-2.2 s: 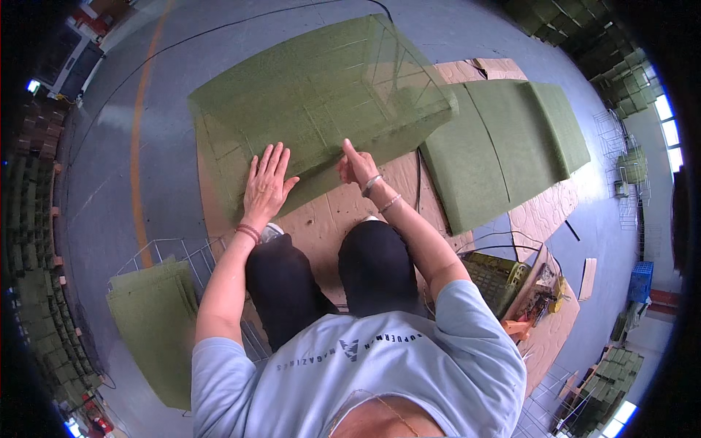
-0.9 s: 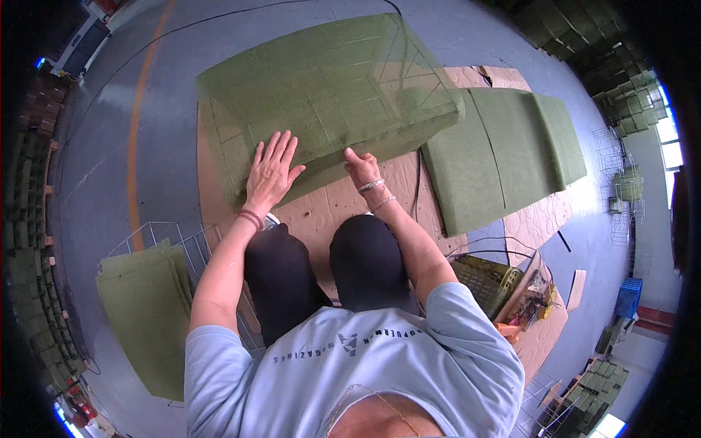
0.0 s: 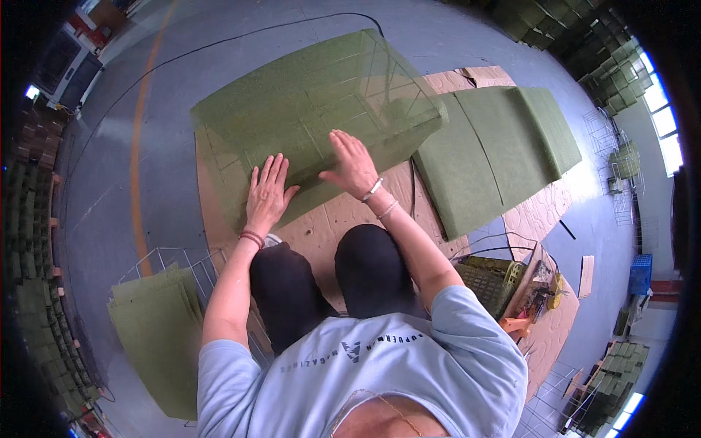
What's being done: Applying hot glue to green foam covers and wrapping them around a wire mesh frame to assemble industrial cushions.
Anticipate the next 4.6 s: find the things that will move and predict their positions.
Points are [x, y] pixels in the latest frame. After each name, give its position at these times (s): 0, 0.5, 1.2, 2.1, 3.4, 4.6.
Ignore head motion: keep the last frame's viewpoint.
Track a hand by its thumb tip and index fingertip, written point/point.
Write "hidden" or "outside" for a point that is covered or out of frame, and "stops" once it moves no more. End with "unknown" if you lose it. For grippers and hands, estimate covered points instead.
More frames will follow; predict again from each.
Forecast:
left hand: [296, 187]/[284, 160] [268, 194]/[246, 173] [216, 188]/[222, 201] [216, 192]/[230, 204] [242, 201]/[250, 211] [220, 198]/[231, 203]
right hand: [323, 172]/[336, 139] [377, 176]/[403, 144] [437, 105]/[435, 117] [443, 102]/[442, 110] [460, 101]/[458, 115] [438, 106]/[435, 112]

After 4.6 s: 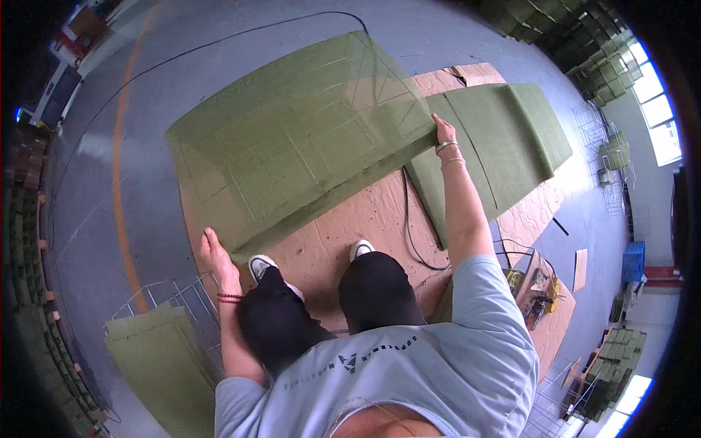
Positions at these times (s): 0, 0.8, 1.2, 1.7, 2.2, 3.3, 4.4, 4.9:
wire mesh basket with green fabric cover: [301, 145] [294, 135] [298, 135] [302, 138] [306, 139] [264, 123] [286, 171] [284, 177]
left hand: [205, 228]/[218, 231] [208, 226]/[221, 229] [215, 221]/[228, 226] [214, 223]/[226, 231] [202, 222]/[211, 216] [123, 100]/[141, 104] [345, 243]/[316, 254] [346, 245]/[316, 256]
right hand: [431, 112]/[428, 117] [436, 107]/[433, 116] [433, 113]/[429, 117] [434, 117]/[429, 121] [427, 110]/[422, 115] [406, 147]/[387, 144] [361, 163]/[368, 145] [449, 157]/[459, 144]

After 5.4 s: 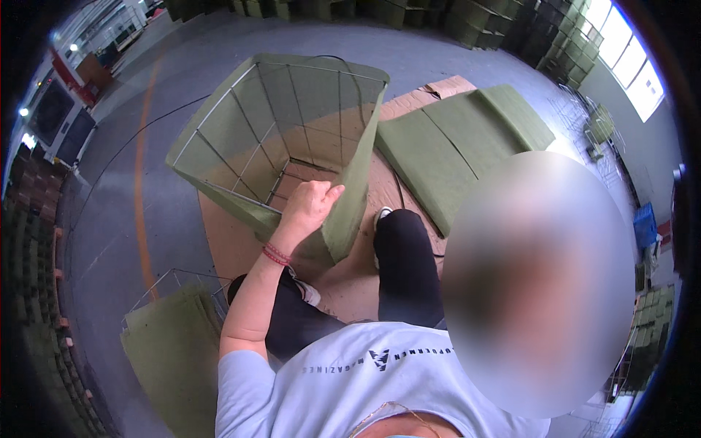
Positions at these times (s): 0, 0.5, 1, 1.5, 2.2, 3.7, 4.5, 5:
wire mesh basket with green fabric cover: [287, 148] [326, 145] [294, 149] [288, 150] [278, 153] [268, 157] stops
orange hot glue gun: [531, 281] [530, 282] [541, 290] [546, 187] [320, 144] [268, 152] stops
left hand: [343, 186]/[321, 200] [324, 183]/[307, 194] [340, 192]/[321, 204] [330, 240]/[316, 219] [270, 226]/[274, 213] [226, 211]/[228, 199] stops
right hand: [525, 239]/[529, 239] [520, 271]/[521, 283] [521, 276]/[517, 277] [541, 200]/[540, 185] [383, 188]/[361, 180] [306, 174]/[308, 181] [305, 171]/[306, 179] [311, 175]/[316, 186]

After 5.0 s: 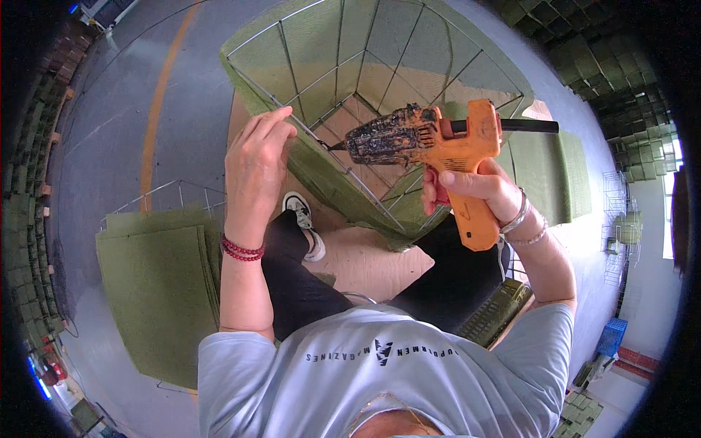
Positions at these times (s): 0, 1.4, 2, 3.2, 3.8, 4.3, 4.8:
wire mesh basket with green fabric cover: [370, 107] [371, 108] [372, 109] [384, 116] [386, 121] stops
orange hot glue gun: [444, 149] [464, 169] [474, 179] [490, 215] [491, 215] [497, 233] [505, 234]
left hand: [279, 144]/[286, 134] [269, 144]/[283, 134] [273, 143]/[283, 134] [340, 203]/[346, 196] [357, 236]/[361, 220] [388, 250]/[377, 231] [391, 251]/[389, 241]
right hand: [440, 177]/[430, 187] [460, 200]/[448, 202] [468, 212]/[456, 211] [483, 249]/[469, 235] [483, 249]/[469, 237] [491, 271]/[476, 246] [504, 270]/[488, 248]

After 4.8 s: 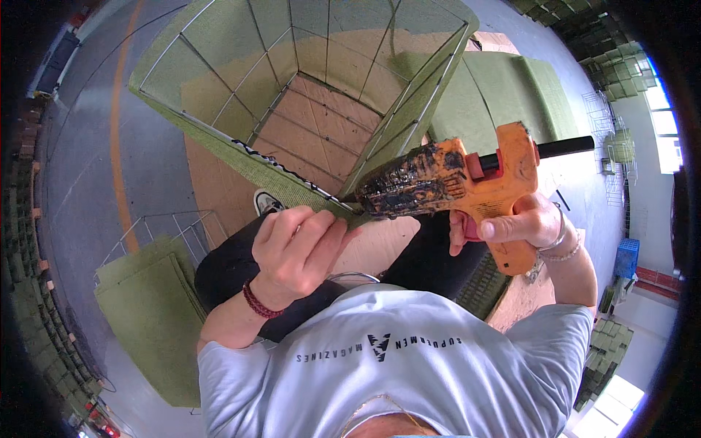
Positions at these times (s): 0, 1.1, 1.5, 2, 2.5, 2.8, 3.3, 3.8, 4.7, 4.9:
wire mesh basket with green fabric cover: [305, 93] [309, 97] [311, 101] [308, 102] [308, 107] [303, 111] [306, 112] [304, 108] stops
orange hot glue gun: [473, 186] [480, 195] [478, 192] [484, 194] [497, 198] [505, 196] [506, 188] [510, 184] [517, 162] [520, 157]
left hand: [348, 232]/[338, 224] [354, 235]/[346, 227] [348, 239]/[347, 230] [347, 239]/[345, 230] [349, 244]/[348, 235] [344, 253]/[348, 237] [345, 248]/[350, 235] [346, 250]/[351, 232] unknown
right hand: [479, 232]/[456, 207] [485, 250]/[460, 216] [485, 246]/[459, 214] [486, 243]/[462, 208] [501, 258]/[480, 198] [508, 260]/[492, 206] [513, 250]/[495, 208] [514, 235]/[496, 207] [522, 207]/[505, 184] [525, 198]/[508, 178]

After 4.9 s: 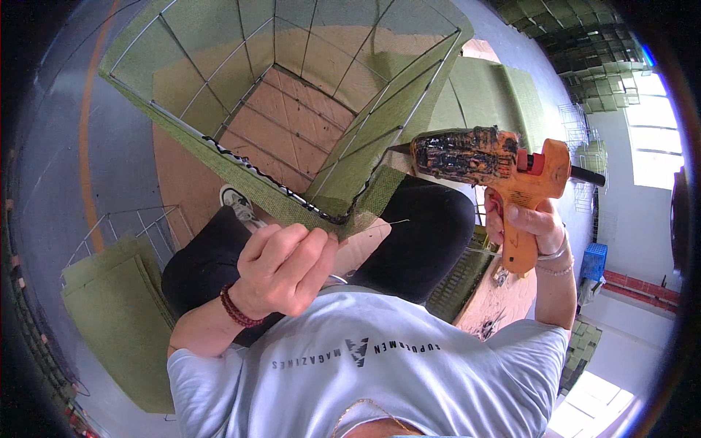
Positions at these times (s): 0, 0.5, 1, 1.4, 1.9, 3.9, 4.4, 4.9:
orange hot glue gun: [504, 171] [509, 159] [512, 152] [514, 144] [516, 135] [516, 140] [513, 144] [507, 116]
right hand: [507, 212]/[490, 190] [511, 189]/[497, 179] [512, 180]/[501, 171] [516, 171]/[502, 158] [519, 158]/[504, 149] [517, 172]/[500, 145] [519, 177]/[501, 154] [504, 153]/[490, 132]

